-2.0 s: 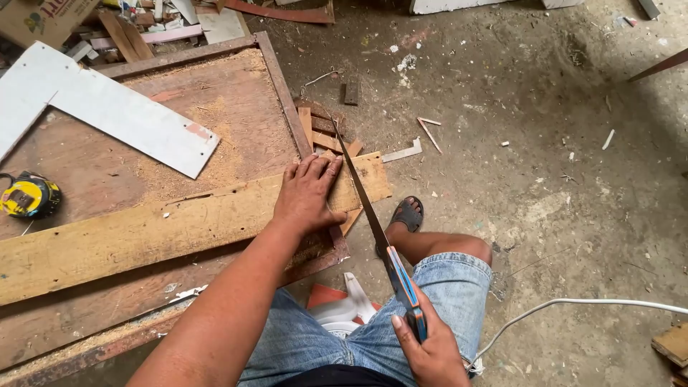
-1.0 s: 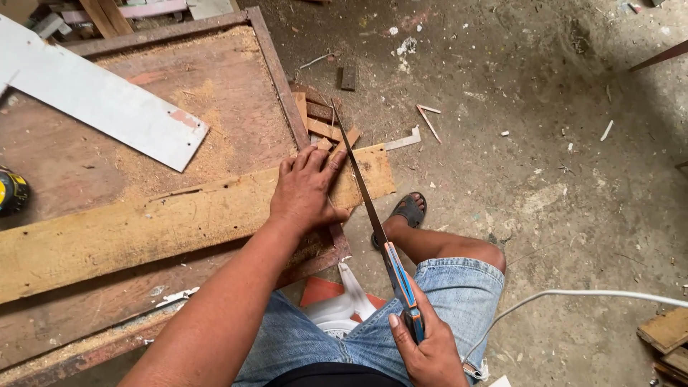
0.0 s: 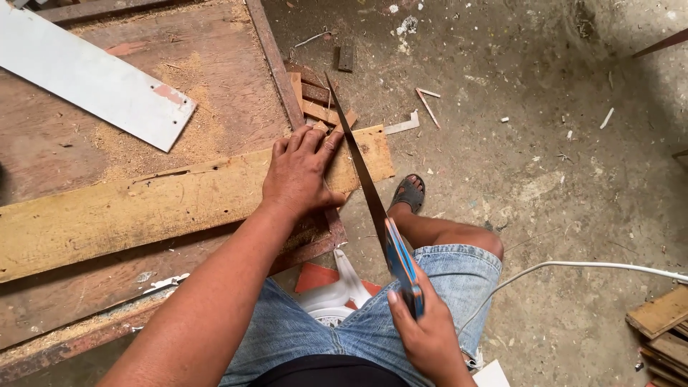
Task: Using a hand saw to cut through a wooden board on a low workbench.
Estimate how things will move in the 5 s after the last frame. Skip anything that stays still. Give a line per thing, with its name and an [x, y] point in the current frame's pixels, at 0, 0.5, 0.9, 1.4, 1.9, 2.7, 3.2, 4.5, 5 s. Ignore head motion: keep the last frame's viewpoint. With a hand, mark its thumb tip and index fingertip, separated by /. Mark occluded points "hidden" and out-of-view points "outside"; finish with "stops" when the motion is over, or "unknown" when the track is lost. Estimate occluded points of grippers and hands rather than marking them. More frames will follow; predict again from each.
hand saw with blue and orange handle: [372, 198] [371, 198] [358, 154] [360, 152] [371, 203] [365, 182] [374, 214] [366, 193] [355, 148]
right hand: [391, 292]/[401, 256] [386, 288]/[397, 250] [368, 231]/[378, 197] [373, 223]/[381, 188] [387, 296]/[395, 256] [383, 270]/[396, 231] [393, 309]/[401, 269] [381, 285]/[390, 243] [366, 222]/[377, 182]

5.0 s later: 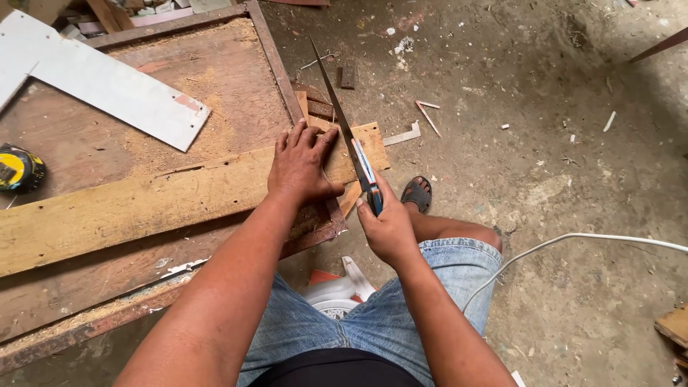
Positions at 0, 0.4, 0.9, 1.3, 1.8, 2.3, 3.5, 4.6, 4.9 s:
hand saw with blue and orange handle: [348, 135] [373, 204] [363, 169] [352, 144] [374, 202] [355, 157] [346, 123] [377, 203] [359, 158]
right hand: [361, 202]/[371, 168] [393, 291]/[400, 258] [378, 247]/[387, 213] [364, 212]/[373, 181] [394, 287]/[399, 254] [373, 233]/[379, 199] [360, 190]/[367, 158] [401, 295]/[415, 254] [375, 230]/[379, 208]

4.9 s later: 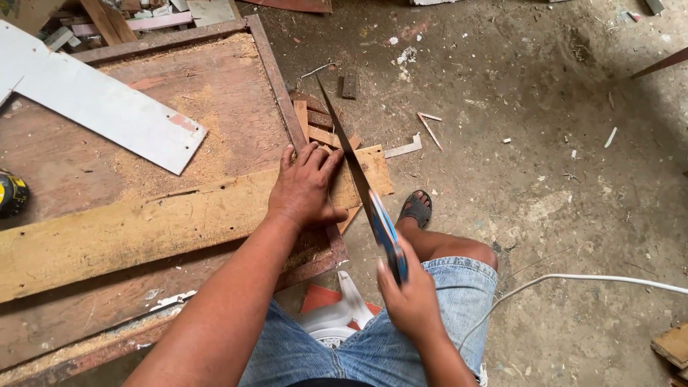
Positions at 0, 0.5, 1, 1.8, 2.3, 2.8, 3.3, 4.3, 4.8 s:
hand saw with blue and orange handle: [362, 185] [372, 217] [352, 158] [358, 181] [351, 155] [368, 203] [367, 203] [356, 172] [380, 227]
right hand: [379, 264]/[383, 237] [393, 313]/[402, 278] [364, 232]/[376, 199] [376, 262]/[385, 227] [368, 231]/[376, 203] [385, 291]/[396, 259] [388, 294]/[396, 259] [373, 251]/[380, 224] [403, 320]/[410, 289]

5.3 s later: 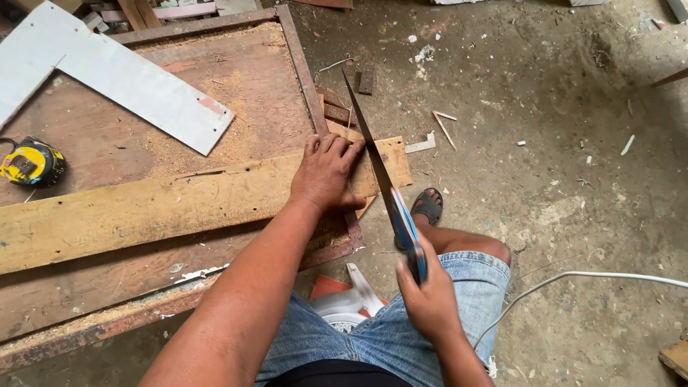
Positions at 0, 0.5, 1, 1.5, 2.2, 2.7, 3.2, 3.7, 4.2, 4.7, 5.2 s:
hand saw with blue and orange handle: [384, 181] [374, 148] [390, 195] [394, 206] [391, 198] [369, 135] [380, 166] [388, 199] [376, 158] [372, 145] [385, 189]
right hand: [397, 262]/[407, 228] [385, 221]/[397, 188] [408, 279]/[419, 251] [413, 294]/[420, 266] [412, 282]/[420, 249] [384, 201]/[392, 170] [393, 242]/[397, 218] [403, 283]/[413, 254] [388, 235]/[398, 208] [382, 223]/[392, 195] [398, 276]/[407, 244]

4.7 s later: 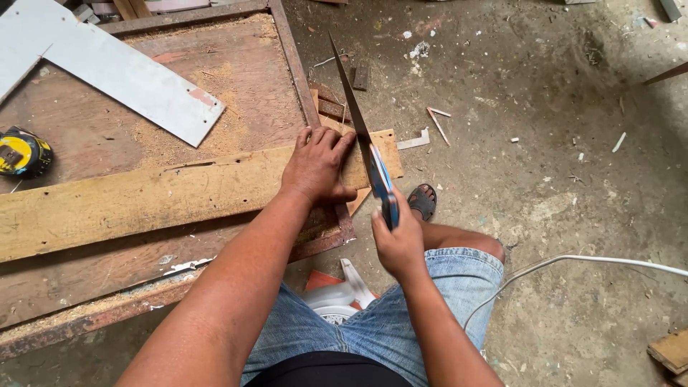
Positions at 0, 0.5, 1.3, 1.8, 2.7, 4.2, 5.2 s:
hand saw with blue and orange handle: [363, 138] [376, 181] [369, 157] [383, 204] [369, 157] [365, 134] [385, 205]
right hand: [373, 216]/[384, 188] [389, 268]/[398, 236] [380, 238]/[391, 209] [401, 294]/[411, 263] [378, 236]/[389, 211] [379, 206]/[384, 182] [404, 297]/[409, 274]

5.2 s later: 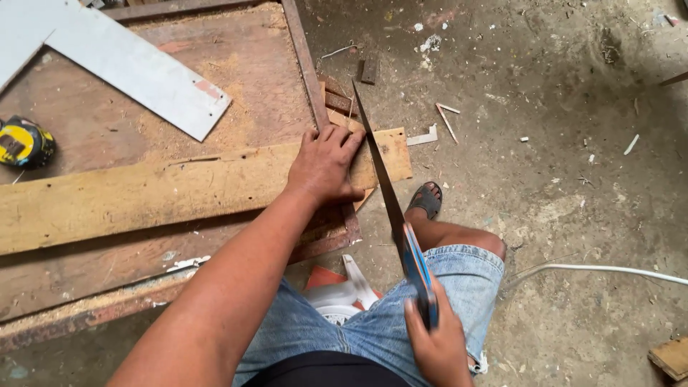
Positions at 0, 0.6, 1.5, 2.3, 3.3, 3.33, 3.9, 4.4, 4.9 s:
hand saw with blue and orange handle: [392, 205] [383, 166] [395, 212] [380, 156] [383, 170] [386, 178] [378, 152] [374, 134] [382, 175]
right hand: [409, 301]/[415, 277] [396, 250]/[405, 216] [408, 302]/[413, 281] [389, 236]/[394, 213] [394, 252]/[399, 229] [398, 265]/[404, 240] [385, 233]/[392, 213] [380, 213]/[390, 186] [391, 259]/[400, 233]

